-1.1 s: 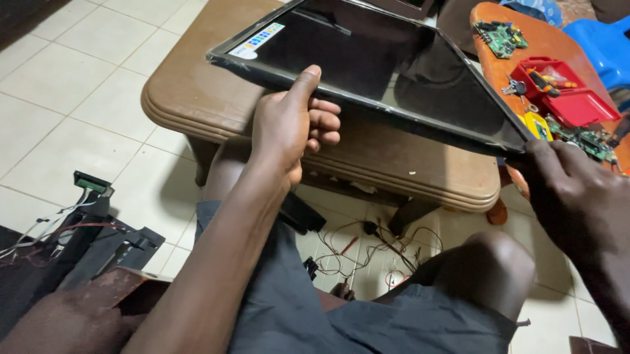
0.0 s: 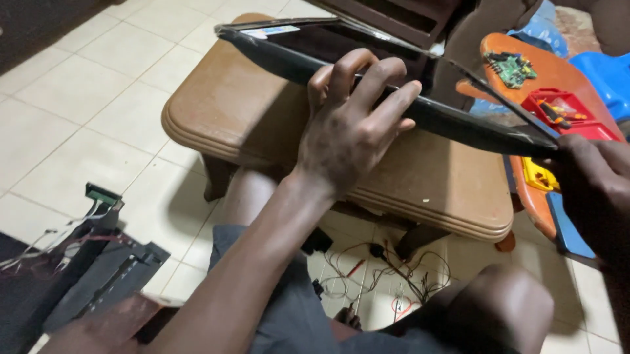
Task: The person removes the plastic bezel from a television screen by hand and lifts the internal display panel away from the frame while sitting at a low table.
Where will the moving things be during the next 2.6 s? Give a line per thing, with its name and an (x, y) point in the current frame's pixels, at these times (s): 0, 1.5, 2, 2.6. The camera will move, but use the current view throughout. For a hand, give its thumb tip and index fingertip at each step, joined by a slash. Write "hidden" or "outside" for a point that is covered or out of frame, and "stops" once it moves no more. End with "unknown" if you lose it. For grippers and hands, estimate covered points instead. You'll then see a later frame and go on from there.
black flat-screen television: (394, 79) (391, 128) (419, 132) (410, 138)
left hand: (410, 120)/(412, 89) (288, 158)/(280, 150) (354, 213)/(347, 210) (414, 251)/(398, 247)
right hand: (546, 150)/(554, 149) (504, 292)/(500, 242) (544, 247)/(549, 241) (557, 224)/(554, 209)

